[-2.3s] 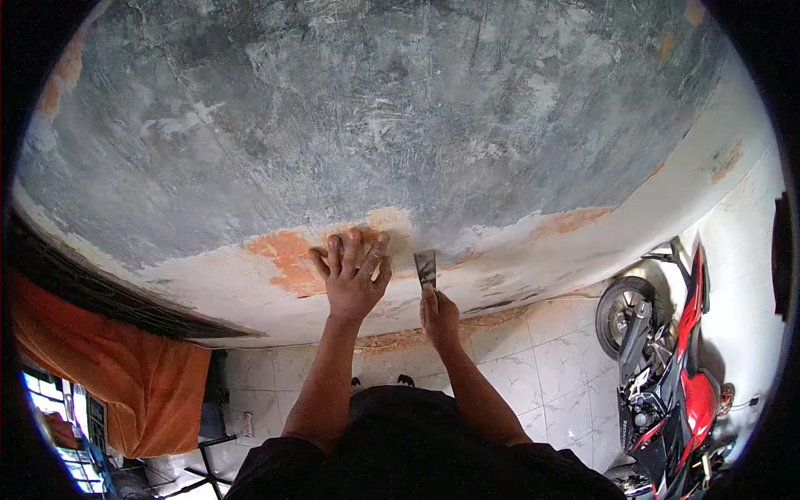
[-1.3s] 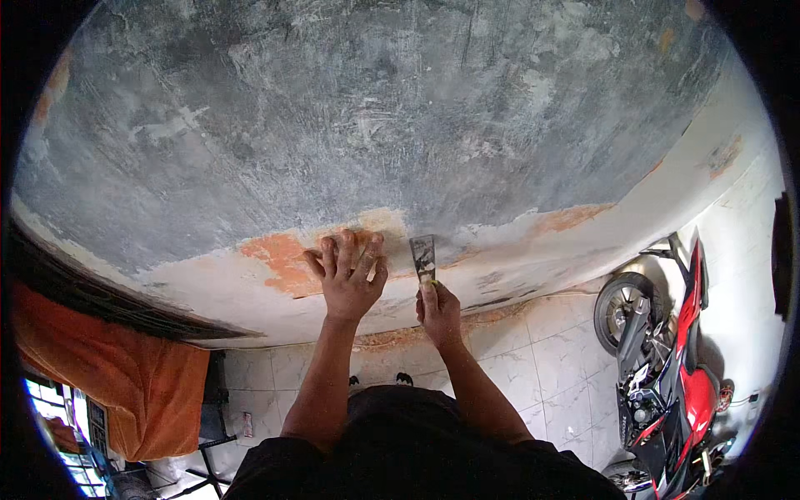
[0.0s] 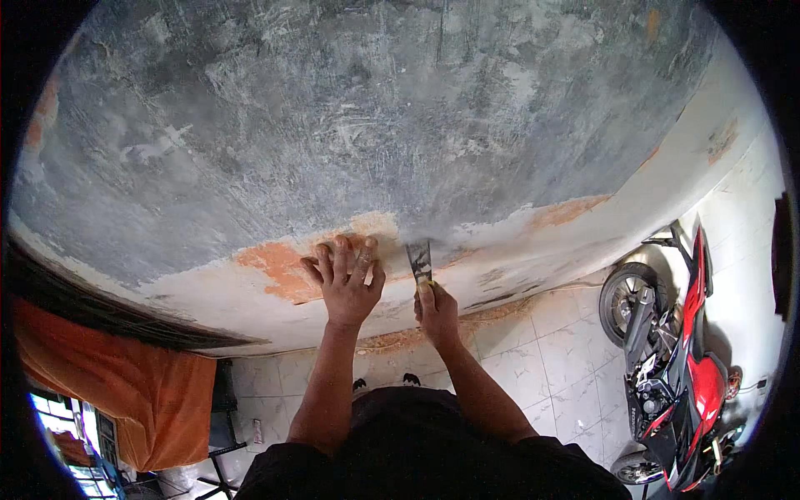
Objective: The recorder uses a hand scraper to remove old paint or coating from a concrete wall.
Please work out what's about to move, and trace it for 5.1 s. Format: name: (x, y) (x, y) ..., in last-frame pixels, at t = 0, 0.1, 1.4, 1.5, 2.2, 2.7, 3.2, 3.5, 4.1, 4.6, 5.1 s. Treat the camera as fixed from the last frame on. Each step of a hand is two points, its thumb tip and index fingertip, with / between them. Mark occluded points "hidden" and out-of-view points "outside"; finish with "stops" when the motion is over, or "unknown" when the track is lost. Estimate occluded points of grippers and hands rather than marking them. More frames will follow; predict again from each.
metal hand scraper: (422, 270) (423, 284) (431, 282) (428, 274) (425, 270) (420, 270) (420, 279) (419, 263) (417, 271) (418, 261) (410, 282)
left hand: (375, 262)/(374, 241) (375, 262)/(375, 242) (375, 262)/(374, 242) (372, 263)/(371, 243) (401, 290)/(381, 262) (415, 292)/(416, 285) (421, 297)/(422, 304) (421, 282)/(430, 290) (419, 290)/(428, 301) (422, 284)/(429, 294) (411, 297)/(423, 304)
right hand: (424, 285)/(417, 302) (422, 295)/(418, 312) (434, 295)/(428, 309) (431, 288)/(427, 301) (431, 286)/(421, 297) (421, 285)/(423, 291) (457, 234)/(452, 210) (463, 237)/(449, 221) (464, 235)/(449, 222) (459, 237)/(447, 225) (451, 241)/(439, 225)

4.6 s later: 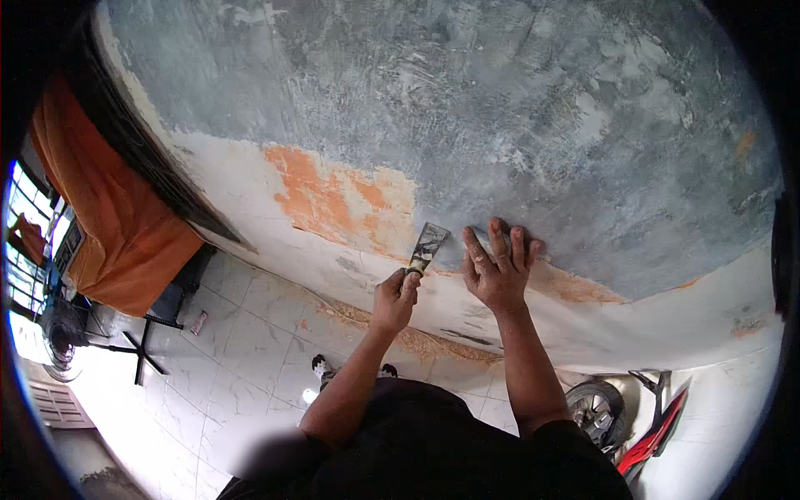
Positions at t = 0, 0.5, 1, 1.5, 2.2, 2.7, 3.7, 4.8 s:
metal hand scraper: (422, 254) (405, 269) (408, 269) (419, 256) (424, 255) (412, 270) stops
left hand: (414, 276)/(415, 289) (398, 282)/(404, 296) (400, 282)/(404, 298) (409, 273)/(414, 290) (412, 275)/(416, 290) (404, 284)/(408, 298) stops

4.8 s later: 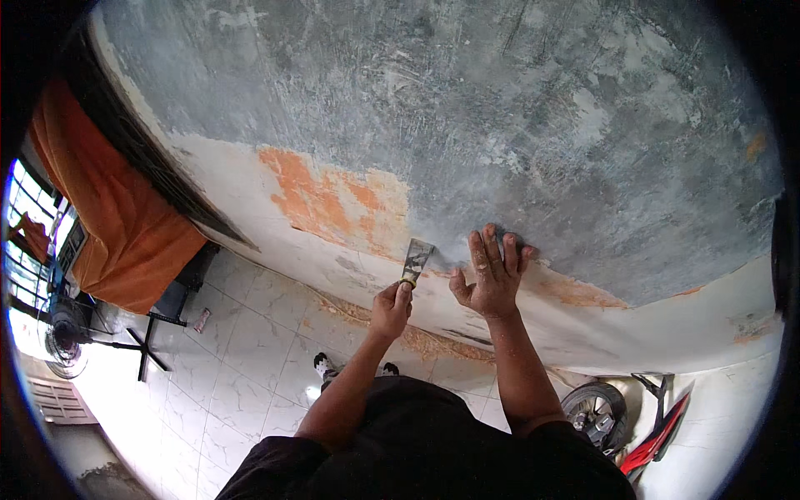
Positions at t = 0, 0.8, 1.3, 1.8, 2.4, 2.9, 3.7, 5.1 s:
metal hand scraper: (414, 266) (398, 275) (392, 274) (398, 259) (401, 256) (388, 259) (398, 234) (401, 264)
left hand: (406, 284)/(412, 296) (393, 288)/(397, 303) (385, 288)/(392, 299) (391, 275)/(396, 289) (395, 272)/(400, 286) (382, 275)/(391, 288) (391, 253)/(396, 274) (395, 277)/(403, 292)

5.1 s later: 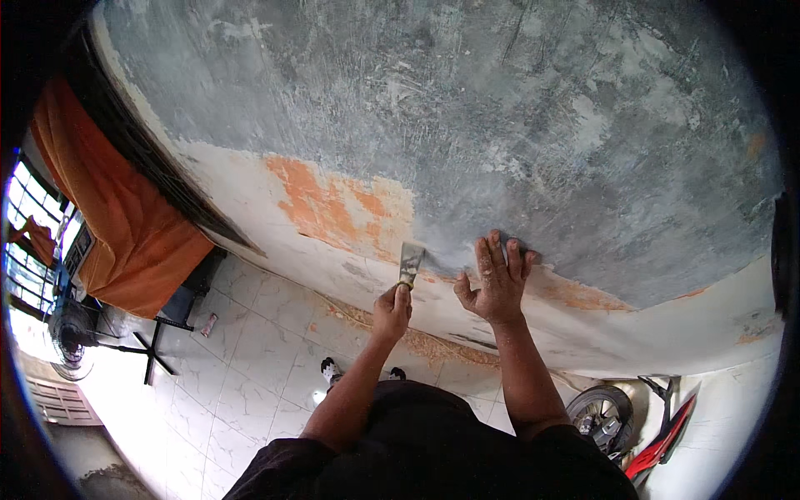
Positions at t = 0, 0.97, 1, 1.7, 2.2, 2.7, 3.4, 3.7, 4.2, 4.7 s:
metal hand scraper: (409, 269) (415, 264) (416, 261) (413, 264) (408, 269) (403, 281) (413, 281) (418, 279) (423, 281) (435, 259)
left hand: (403, 282)/(411, 297) (408, 282)/(413, 301) (407, 282)/(413, 302) (405, 282)/(412, 298) (403, 286)/(409, 301) (402, 293)/(407, 304) (409, 292)/(414, 307) (415, 292)/(420, 305) (417, 294)/(425, 306) (424, 283)/(427, 297)

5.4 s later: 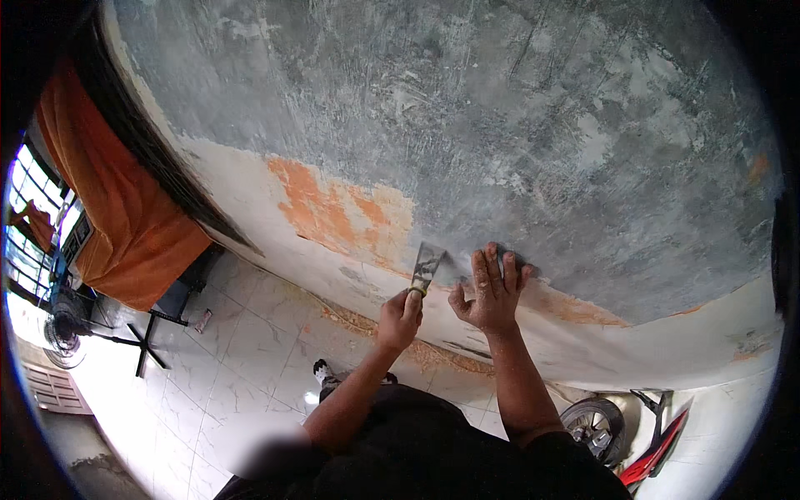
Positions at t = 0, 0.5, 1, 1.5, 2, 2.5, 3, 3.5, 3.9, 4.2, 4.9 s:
metal hand scraper: (424, 274) (423, 279) (413, 289) (425, 281) (426, 275) (411, 288) (414, 283) (414, 265) (413, 266) (407, 272) (401, 282)
left hand: (414, 293)/(420, 308) (416, 297)/(423, 311) (411, 302)/(417, 312) (414, 298)/(420, 312) (417, 294)/(422, 307) (408, 299)/(414, 314) (408, 297)/(414, 310) (404, 286)/(410, 303) (400, 287)/(406, 305) (399, 291)/(404, 308) (396, 295)/(401, 312)

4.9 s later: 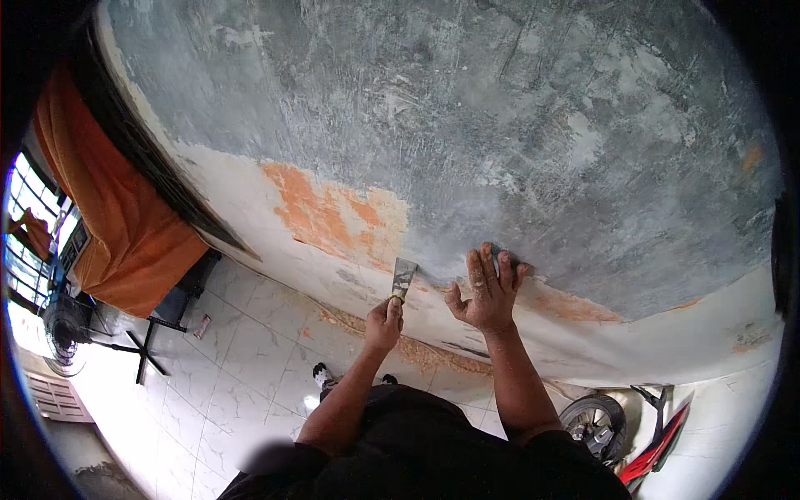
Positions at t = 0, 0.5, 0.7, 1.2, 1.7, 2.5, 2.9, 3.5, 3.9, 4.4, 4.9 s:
metal hand scraper: (400, 284) (410, 269) (401, 288) (404, 282) (409, 279) (400, 283) (395, 297) (402, 291) (408, 289) (407, 277) (404, 295)
left hand: (395, 297)/(401, 314) (401, 289)/(404, 307) (396, 300)/(402, 316) (397, 295)/(404, 309) (401, 296)/(406, 312) (394, 299)/(397, 317) (387, 314)/(391, 329) (391, 303)/(403, 315) (373, 275)/(391, 262) (369, 258)/(394, 257) (376, 262)/(393, 256)
right hand: (457, 283)/(472, 251) (458, 283)/(474, 251) (455, 282)/(471, 251) (455, 283)/(470, 251) (457, 282)/(474, 251) (459, 285)/(477, 253) (458, 283)/(476, 252) (407, 297)/(405, 297) (410, 295)/(401, 301) (406, 289)/(396, 298) (405, 295)/(395, 304)

